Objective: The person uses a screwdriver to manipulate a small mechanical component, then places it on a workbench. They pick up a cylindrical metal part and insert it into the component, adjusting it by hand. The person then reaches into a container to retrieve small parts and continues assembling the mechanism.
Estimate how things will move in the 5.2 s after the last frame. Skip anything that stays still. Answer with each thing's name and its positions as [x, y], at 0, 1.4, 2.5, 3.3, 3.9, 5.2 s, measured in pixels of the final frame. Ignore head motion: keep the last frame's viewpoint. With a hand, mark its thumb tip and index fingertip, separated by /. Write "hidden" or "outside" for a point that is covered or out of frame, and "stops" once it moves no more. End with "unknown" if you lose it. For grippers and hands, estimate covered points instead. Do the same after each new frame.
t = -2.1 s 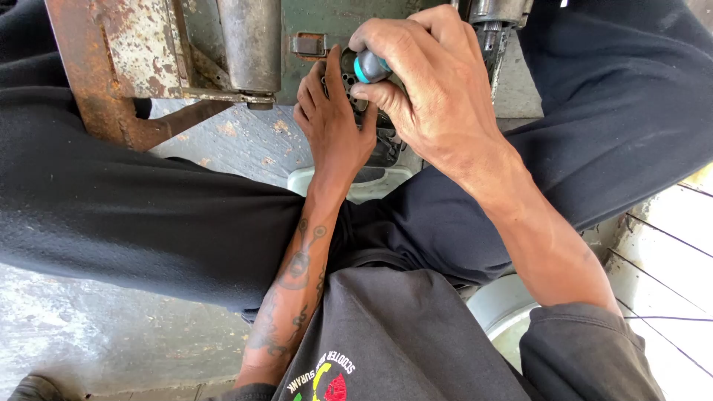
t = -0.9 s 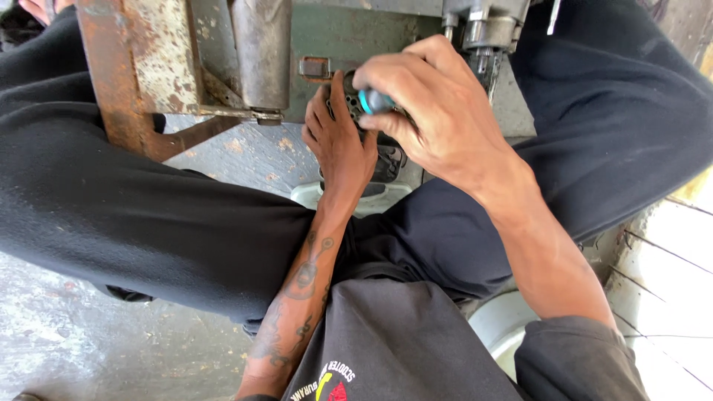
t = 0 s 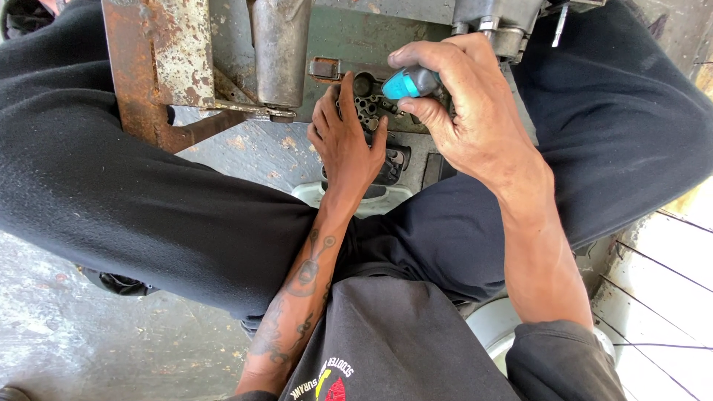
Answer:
teal and black screwdriver: [408, 84] [418, 81] [418, 101] [395, 108] outside [510, 164]
left hand: [385, 120]/[346, 77] [386, 122]/[348, 80] [384, 125]/[349, 82] [387, 128]/[352, 82] [392, 116]/[347, 74] [424, 156]/[433, 150]
right hand: [394, 110]/[403, 63] [401, 107]/[410, 62] [376, 122]/[388, 93] [373, 82]/[406, 88] [370, 47]/[388, 85] [522, 148]/[511, 173]

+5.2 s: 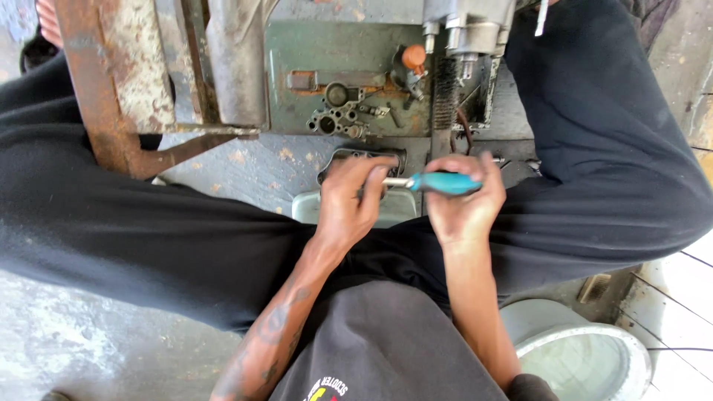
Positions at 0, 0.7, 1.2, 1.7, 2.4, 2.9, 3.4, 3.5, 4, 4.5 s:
teal and black screwdriver: [432, 183] [423, 169] [413, 128] [396, 153] stops
metal carburetor cover with orange float: [409, 70] [409, 70] [409, 70] [409, 70] [393, 70] [389, 67] [347, 126] [346, 128] [331, 128] [344, 132]
left hand: [381, 168]/[392, 161] [321, 127]/[330, 117] [319, 135]/[323, 126] [320, 136]/[325, 128] [322, 138]/[328, 131] [320, 139]/[325, 131] [315, 129]/[329, 104] [312, 131]/[324, 110] [302, 128]/[314, 120] [319, 133]/[326, 124]
right hand: [491, 154]/[479, 180] [422, 194]/[414, 189] [405, 161]/[418, 147] [396, 161]/[423, 133] [392, 99]/[408, 84] [397, 86]/[406, 77] [387, 138]/[380, 141] [386, 136]/[379, 143] [367, 150]/[361, 115] [360, 153]/[363, 122]

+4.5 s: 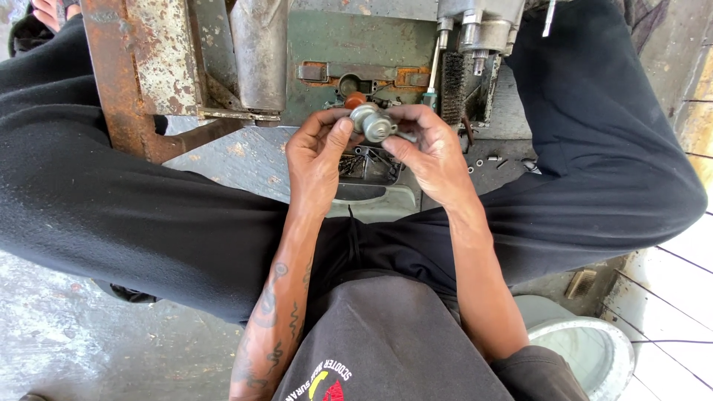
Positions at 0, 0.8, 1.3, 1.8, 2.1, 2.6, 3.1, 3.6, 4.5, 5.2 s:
metal carburetor cover with orange float: [371, 121] [368, 74] [364, 77] stops
left hand: [347, 121]/[353, 113] [340, 71]/[350, 71] [338, 77]/[344, 76] [337, 82]/[338, 78] [338, 83]/[335, 79] [328, 95]/[338, 76] [335, 92]/[340, 75] [335, 93]/[338, 77] [331, 87]/[337, 80] [336, 91]/[338, 77]
right hand: [385, 143]/[387, 113] [385, 85]/[384, 75] [381, 88]/[381, 78] [378, 90]/[381, 79] [378, 92]/[381, 79] [377, 91]/[379, 75] [375, 99]/[390, 68] [369, 107]/[378, 55] [376, 105]/[379, 67] [371, 106]/[373, 71]

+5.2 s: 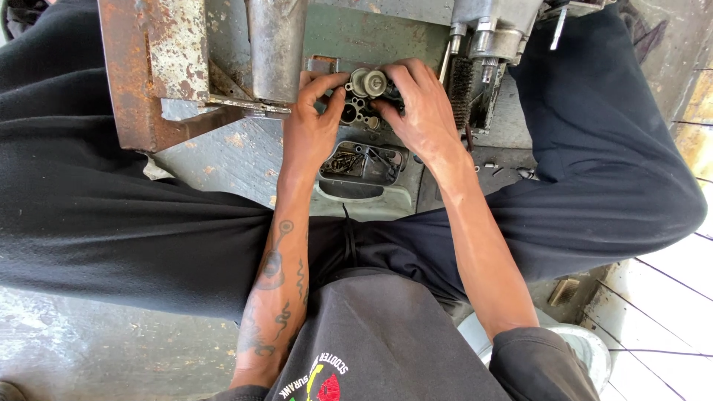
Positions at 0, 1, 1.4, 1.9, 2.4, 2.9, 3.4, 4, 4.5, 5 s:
right hand: [378, 107]/[383, 72] [372, 100]/[380, 70] [374, 101]/[382, 67] [378, 91]/[386, 64] [371, 96]/[378, 65] [370, 101]/[379, 68] [371, 102]/[378, 67] [370, 104]/[373, 68] [368, 104]/[369, 64] [392, 110]/[403, 79]

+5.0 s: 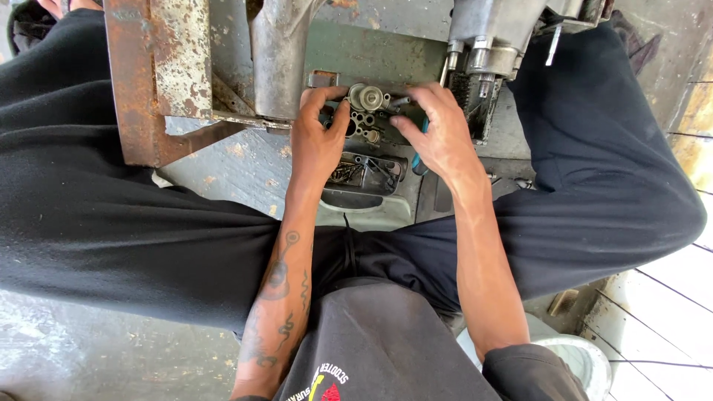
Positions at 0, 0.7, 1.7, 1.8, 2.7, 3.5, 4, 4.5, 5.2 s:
right hand: [394, 122]/[405, 93] [387, 115]/[396, 90] [385, 112]/[392, 91] [384, 111]/[390, 91] [384, 107]/[388, 92] [394, 115]/[403, 101] [390, 106]/[393, 95] [391, 103]/[395, 92] [396, 105]/[400, 89]

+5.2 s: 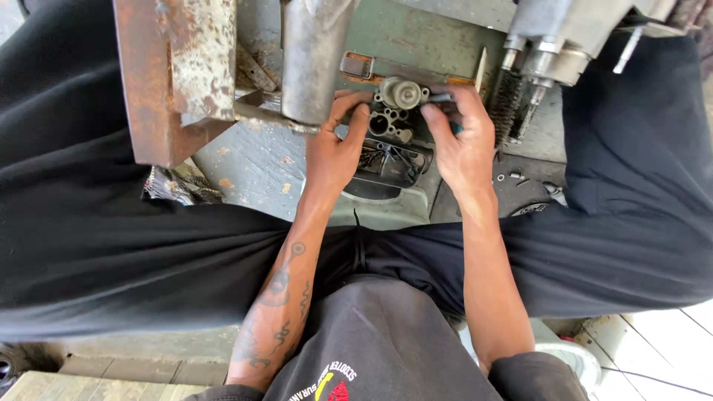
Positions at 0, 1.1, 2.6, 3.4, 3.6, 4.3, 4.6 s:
metal tray of small parts: [390, 164] [390, 164] [379, 169] [377, 172] [376, 170] [375, 163] [373, 160]
left hand: [364, 108]/[370, 97] [367, 124]/[369, 110] [337, 171]/[345, 157] [338, 171]/[328, 162] [342, 172]/[328, 165] [336, 160]/[333, 150] [333, 157]/[331, 150]
right hand: [426, 108]/[433, 90] [417, 125]/[431, 101] [403, 186]/[401, 181] [381, 200]/[385, 187] [382, 191]/[385, 175] stops

